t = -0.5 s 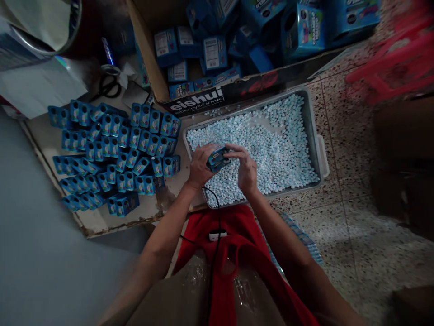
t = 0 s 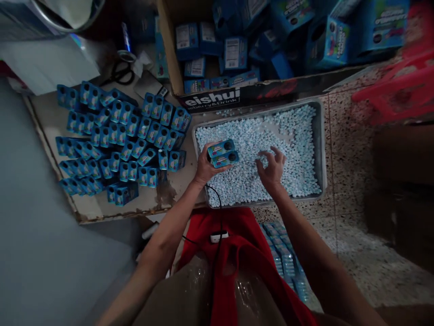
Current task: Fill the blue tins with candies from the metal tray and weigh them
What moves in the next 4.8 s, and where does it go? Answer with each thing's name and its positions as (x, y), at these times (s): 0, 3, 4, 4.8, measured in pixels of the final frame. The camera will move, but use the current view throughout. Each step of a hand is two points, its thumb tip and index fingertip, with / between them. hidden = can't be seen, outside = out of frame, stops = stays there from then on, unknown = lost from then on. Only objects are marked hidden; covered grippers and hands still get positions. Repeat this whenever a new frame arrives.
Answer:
blue candy tin: hidden outside (208, 80) (218, 132)
left hand: (232, 169)/(219, 146) (85, 145)/(71, 144) unknown
right hand: (257, 160)/(259, 154) (237, 30)/(236, 19) (193, 117)/(189, 64) (211, 107)/(208, 129)

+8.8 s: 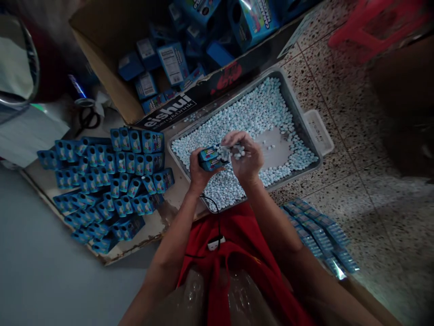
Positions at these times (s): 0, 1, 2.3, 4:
blue candy tin: (212, 163) (195, 154) (219, 173) (191, 160)
blue candy tin: (209, 154) (192, 145) (219, 159) (188, 150)
left hand: (225, 168)/(204, 151) (206, 162)/(187, 141) (228, 181)/(214, 152) (200, 170)/(180, 151)
right hand: (247, 137)/(231, 149) (216, 143)/(215, 144) (240, 131)/(231, 140) (216, 209)/(216, 211)

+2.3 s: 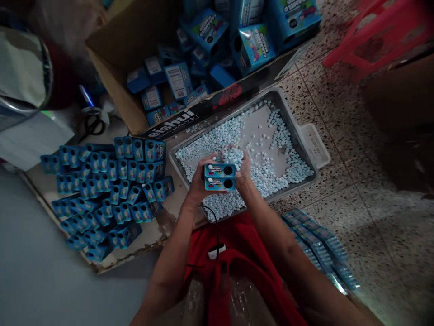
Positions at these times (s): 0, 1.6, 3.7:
blue candy tin: (220, 184) (192, 170) (230, 170)
blue candy tin: (220, 170) (190, 160) (225, 159)
left hand: (228, 192)/(216, 164) (201, 180)/(182, 160) (240, 175)/(217, 159)
right hand: (241, 145)/(232, 152) (215, 219)/(215, 221) (246, 162)/(233, 158)

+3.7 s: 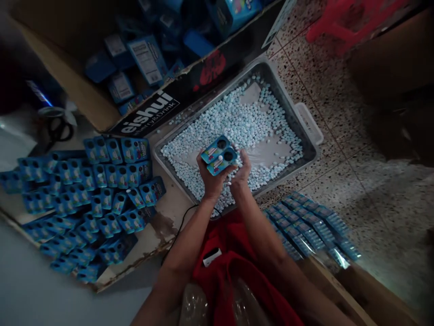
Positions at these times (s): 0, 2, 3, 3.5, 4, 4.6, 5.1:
blue candy tin: (222, 161) (191, 189) (188, 196) (154, 261) (122, 247) stops
blue candy tin: (216, 149) (186, 177) (180, 185) (147, 263) (113, 253) stops
left hand: (234, 165)/(206, 151) (201, 197)/(179, 173) (200, 203)/(175, 183) (155, 263)/(149, 268) (128, 249)/(119, 266) (134, 71)/(118, 74) (103, 81)/(78, 76)
right hand: (239, 151)/(224, 149) (233, 139)/(234, 148) (192, 174)/(195, 166) (204, 180)/(212, 172) (165, 166)/(175, 167) (156, 31)/(162, 4) (103, 11)/(118, 5)

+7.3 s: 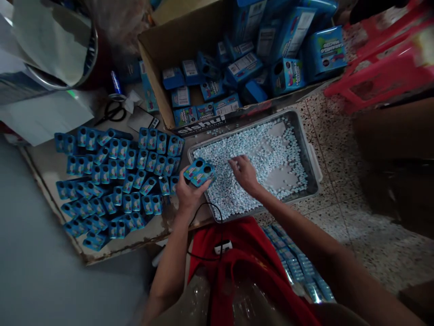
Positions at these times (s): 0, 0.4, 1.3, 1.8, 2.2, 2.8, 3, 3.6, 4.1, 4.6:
blue candy tin: (195, 169) (204, 168) (237, 170) (234, 166) (233, 167) (232, 170) (232, 168) (218, 159) (231, 160) (237, 173)
blue candy tin: (203, 176) (207, 177) (249, 178) (237, 174) (236, 176) (234, 177) (234, 176) (219, 168) (231, 169) (239, 183)
left hand: (210, 181)/(191, 168) (211, 184)/(203, 168) (246, 180)/(245, 172) (239, 181)/(231, 161) (240, 179)/(235, 162) (234, 181)/(233, 163) (234, 180)/(232, 161) (222, 178)/(216, 156) (230, 181)/(229, 157) (242, 189)/(238, 166)
right hand: (227, 157)/(225, 164) (227, 155)/(223, 149) (259, 160)/(251, 155) (271, 153)/(264, 152) (283, 157)/(269, 159) (280, 154)/(267, 166) (271, 156)/(267, 169) (260, 137)/(261, 135) (237, 150)/(237, 150) (265, 148)/(254, 155)

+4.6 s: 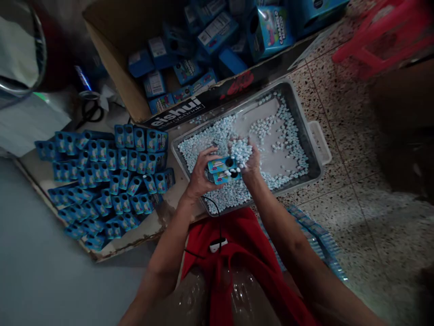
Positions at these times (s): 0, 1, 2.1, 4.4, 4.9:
blue candy tin: (220, 166) (202, 161) (212, 166) (110, 228) (110, 228)
blue candy tin: (224, 177) (207, 168) (214, 174) (118, 225) (118, 225)
left hand: (228, 183)/(220, 158) (214, 174)/(203, 156) (211, 181)/(206, 161) (111, 225)/(92, 226) (271, 37)/(247, 46)
right hand: (250, 134)/(240, 143) (235, 166)/(221, 165) (214, 154)/(221, 157) outside outside

